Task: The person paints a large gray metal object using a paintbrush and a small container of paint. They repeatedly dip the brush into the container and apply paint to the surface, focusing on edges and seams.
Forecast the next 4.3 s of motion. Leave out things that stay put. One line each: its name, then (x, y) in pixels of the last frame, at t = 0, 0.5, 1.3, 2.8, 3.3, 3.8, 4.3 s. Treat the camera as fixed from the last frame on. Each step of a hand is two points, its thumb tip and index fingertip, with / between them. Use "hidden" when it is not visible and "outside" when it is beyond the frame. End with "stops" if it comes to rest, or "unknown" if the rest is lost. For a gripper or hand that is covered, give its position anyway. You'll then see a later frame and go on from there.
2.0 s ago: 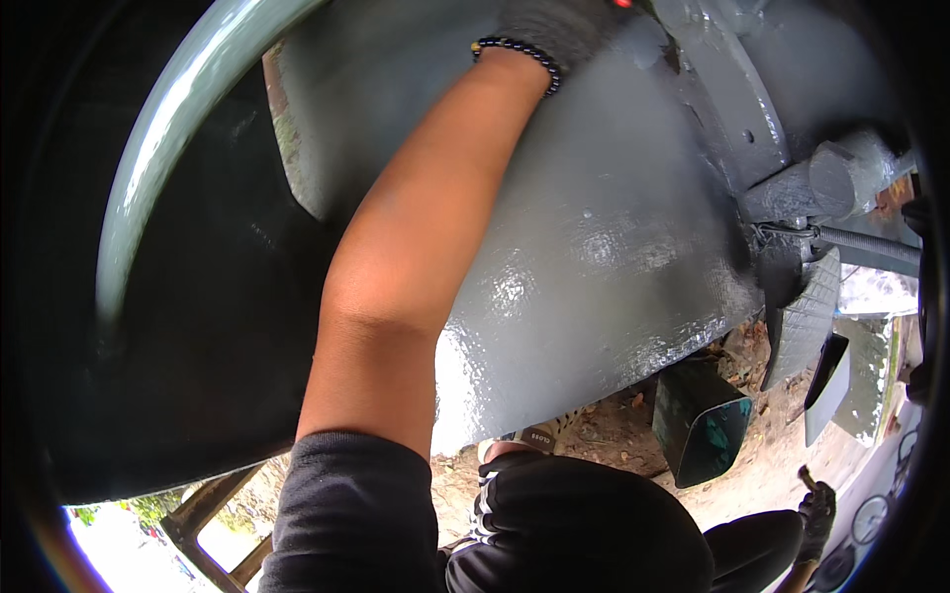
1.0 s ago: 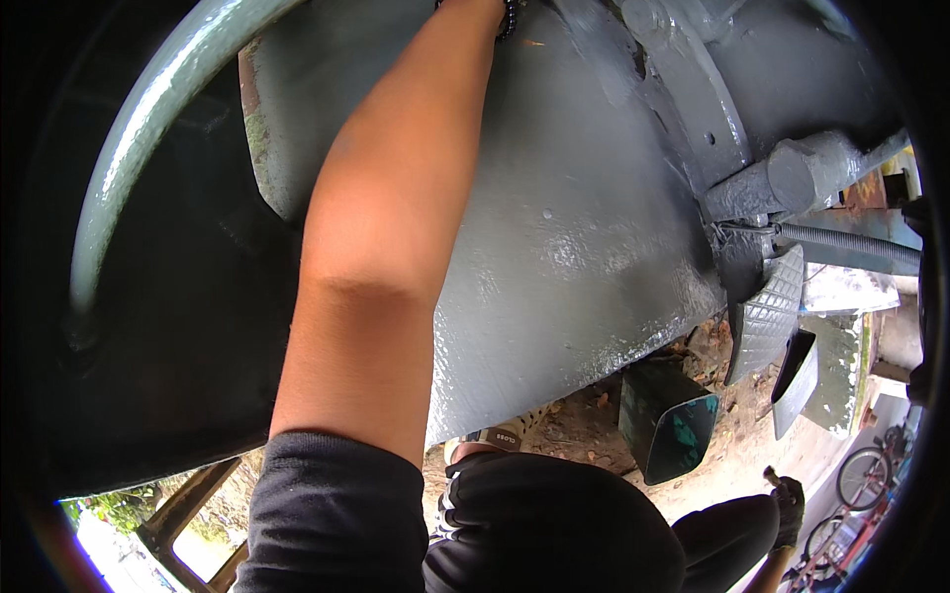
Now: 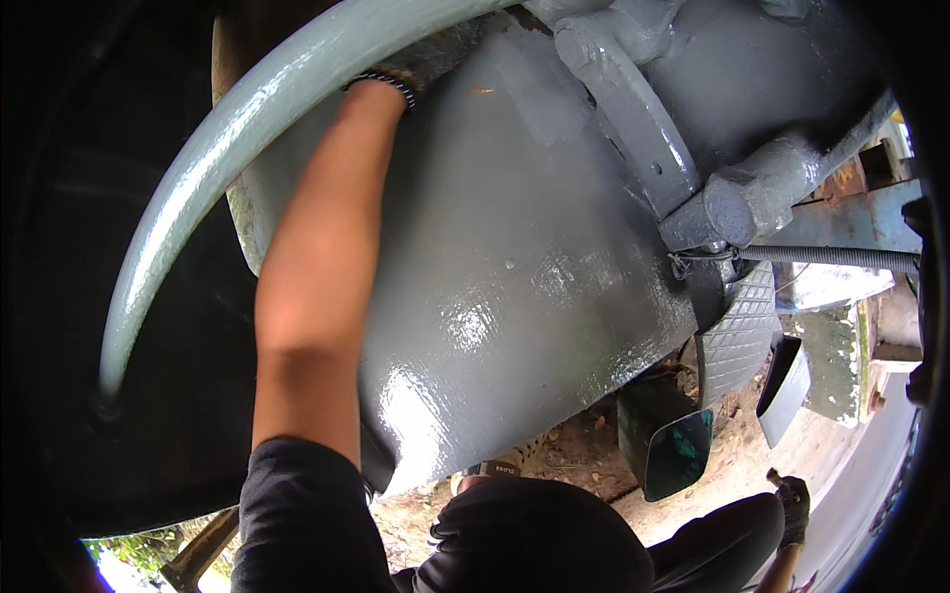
paintbrush with red-tipped wooden handle: (505, 21) (450, 3) outside outside outside outside outside
small dark worn brush: (776, 480) (780, 478) (767, 482) (756, 480) (750, 482) (749, 475) (744, 476)
right hand: (784, 484)/(784, 482) (784, 483)/(785, 481) (775, 486)/(773, 487) (760, 485)/(760, 482) (755, 481)/(752, 496) (753, 473)/(749, 480) (746, 475)/(743, 480)

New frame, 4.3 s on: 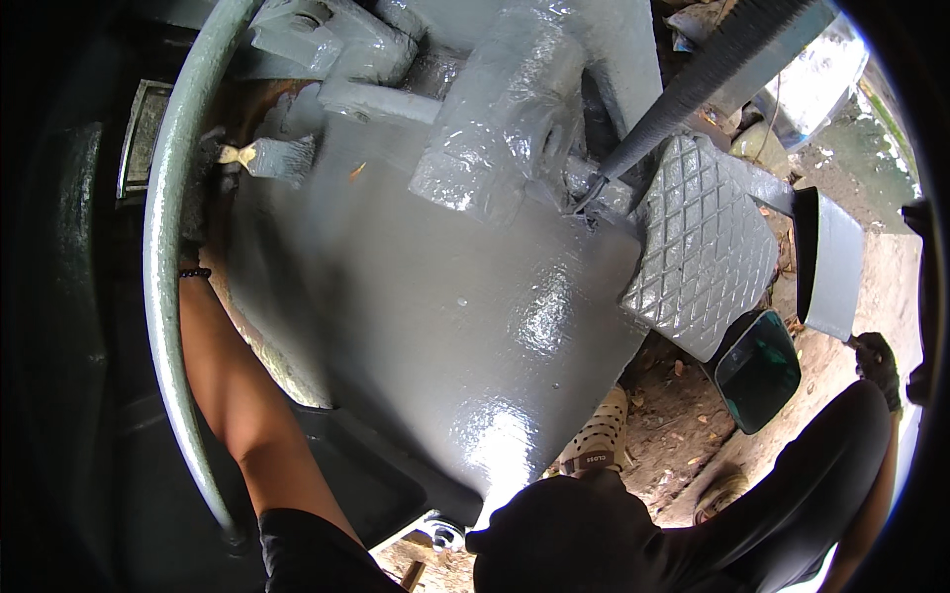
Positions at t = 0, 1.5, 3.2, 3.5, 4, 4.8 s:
paintbrush with red-tipped wooden handle: (237, 154) (249, 125) (271, 96) (289, 95) (254, 103) (272, 112)
left hand: (229, 163)/(227, 152) (245, 131)/(235, 134) (269, 95)/(256, 90) (265, 104)/(281, 77) (255, 109)/(242, 96) (269, 131)/(260, 104)

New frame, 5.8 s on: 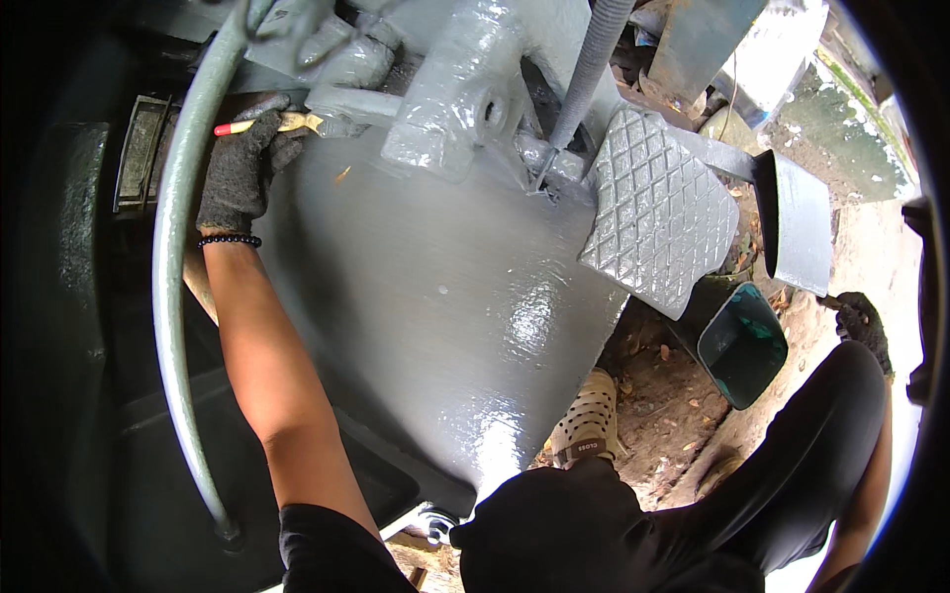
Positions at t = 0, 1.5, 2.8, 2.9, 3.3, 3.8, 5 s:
paintbrush with red-tipped wooden handle: (294, 122) (463, 203) (446, 225) (439, 204) (432, 197) (382, 166) (395, 158)
left hand: (283, 129)/(287, 104) (451, 212)/(436, 195) (474, 237)/(463, 199) (453, 234)/(443, 201) (433, 214)/(424, 195) (383, 160)/(379, 155) (402, 170)/(395, 159)
right hand: (844, 304)/(842, 300) (843, 318)/(837, 302) (884, 312)/(865, 280) (884, 319)/(862, 285) (885, 325)/(858, 297) (880, 321)/(859, 287) (873, 324)/(853, 287)

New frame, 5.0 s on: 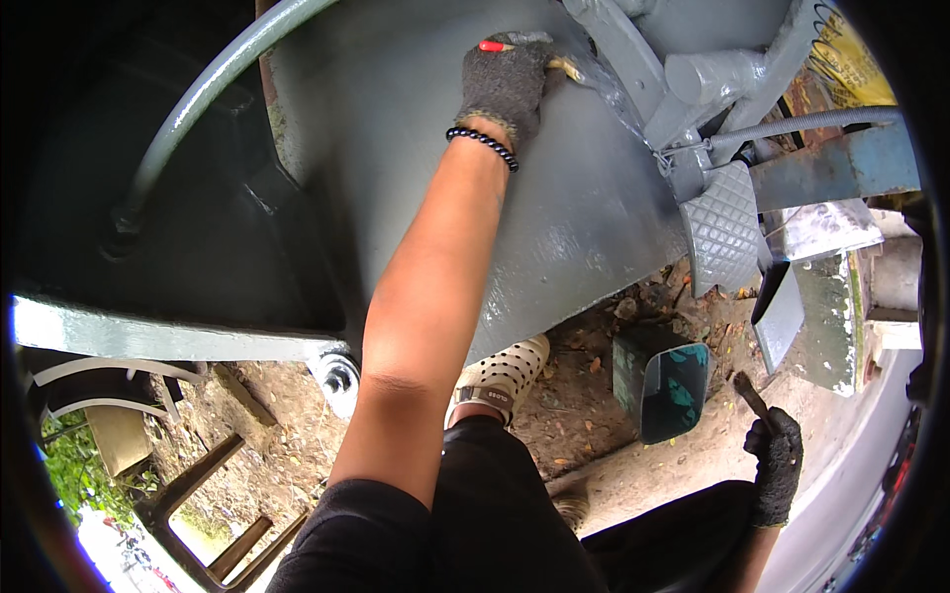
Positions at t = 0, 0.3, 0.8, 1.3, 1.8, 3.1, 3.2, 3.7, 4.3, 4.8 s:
paintbrush with red-tipped wooden handle: (555, 64) (551, 69) (552, 94) (532, 13) (559, 65) (541, 38) (554, 104) (651, 407) (566, 407) (439, 494)
small dark worn brush: (753, 400) (754, 403) (748, 396) (752, 397) (747, 400) (745, 402) (748, 401) (739, 398) (685, 395) (704, 394)
left hand: (550, 74)/(554, 64) (557, 73)/(562, 70) (559, 113)/(555, 76) outside (581, 75)/(569, 48) (546, 49)/(534, 29) (584, 129)/(576, 103) (644, 428)/(668, 379) (566, 429)/(568, 374) (451, 514)/(442, 466)
right hand: (781, 438)/(772, 412) (781, 437)/(770, 414) (780, 426)/(767, 408) (778, 431)/(767, 411) (776, 439)/(766, 414) (773, 437)/(761, 416) (774, 440)/(763, 415) (762, 435)/(760, 414) (685, 407)/(678, 392) (706, 403)/(707, 385)

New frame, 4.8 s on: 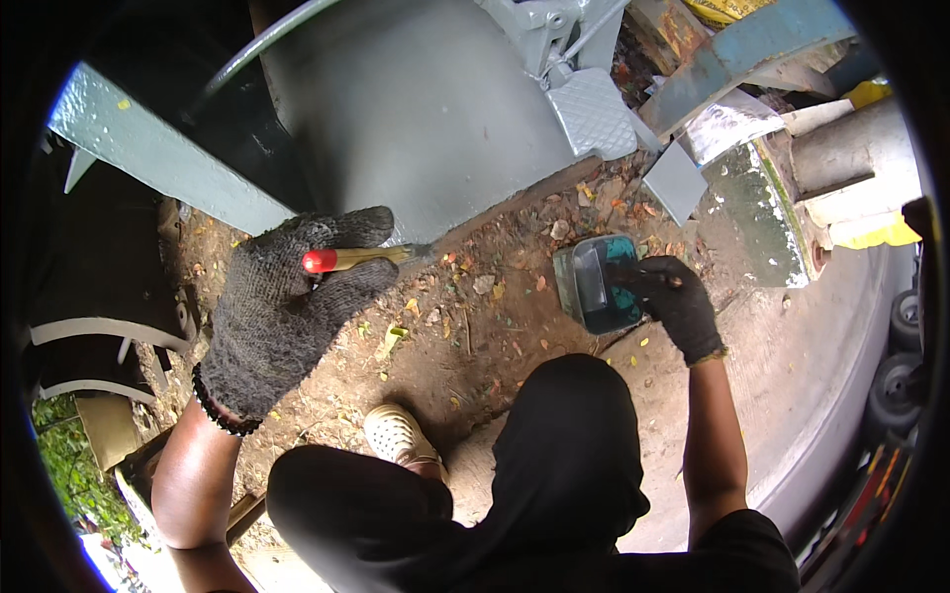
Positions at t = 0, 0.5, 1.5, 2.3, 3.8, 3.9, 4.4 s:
paintbrush with red-tipped wooden handle: (371, 256) (400, 269) (431, 277) (495, 127) (406, 15) (412, 24) (488, 180)
small dark worn brush: (635, 276) (855, 240) hidden hidden hidden hidden hidden
left hand: (380, 279)/(374, 230) (415, 293)/(405, 237) (439, 297)/(442, 258) (347, 345)/(344, 291) unknown
right hand: (639, 283)/(637, 268) (907, 316)/(889, 256) unknown

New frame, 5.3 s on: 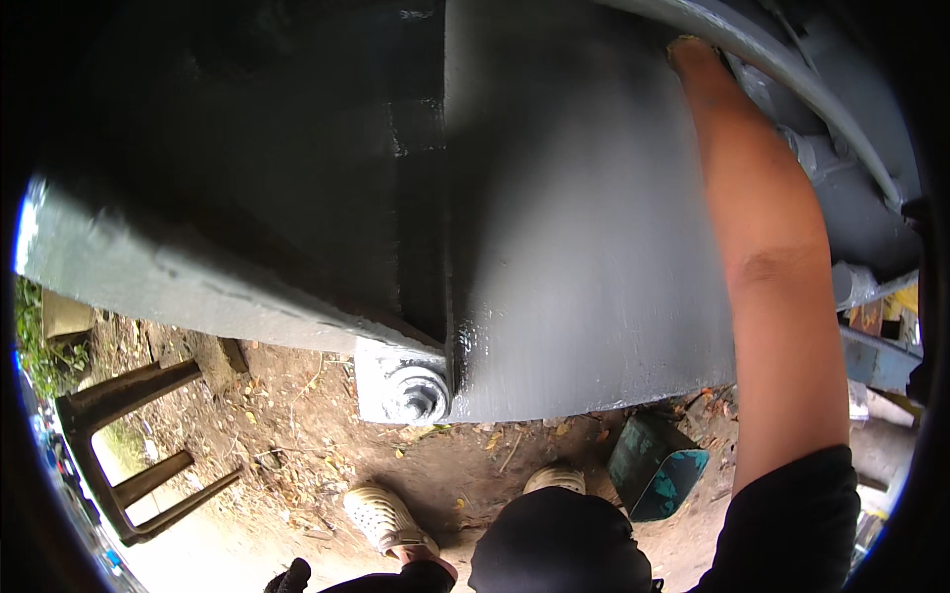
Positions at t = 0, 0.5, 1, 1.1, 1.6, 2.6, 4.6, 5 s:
paintbrush with red-tipped wooden handle: (684, 188) (669, 106) (651, 507) (660, 477) (641, 84) (669, 485) (647, 476) (647, 492)
right hand: (581, 69)/(571, 52) (663, 115)/(662, 106) (647, 487)/(648, 477) (657, 467)/(653, 460) (634, 108)/(622, 87) (676, 484)/(681, 462) (667, 474)/(660, 466) (694, 477)/(666, 496)

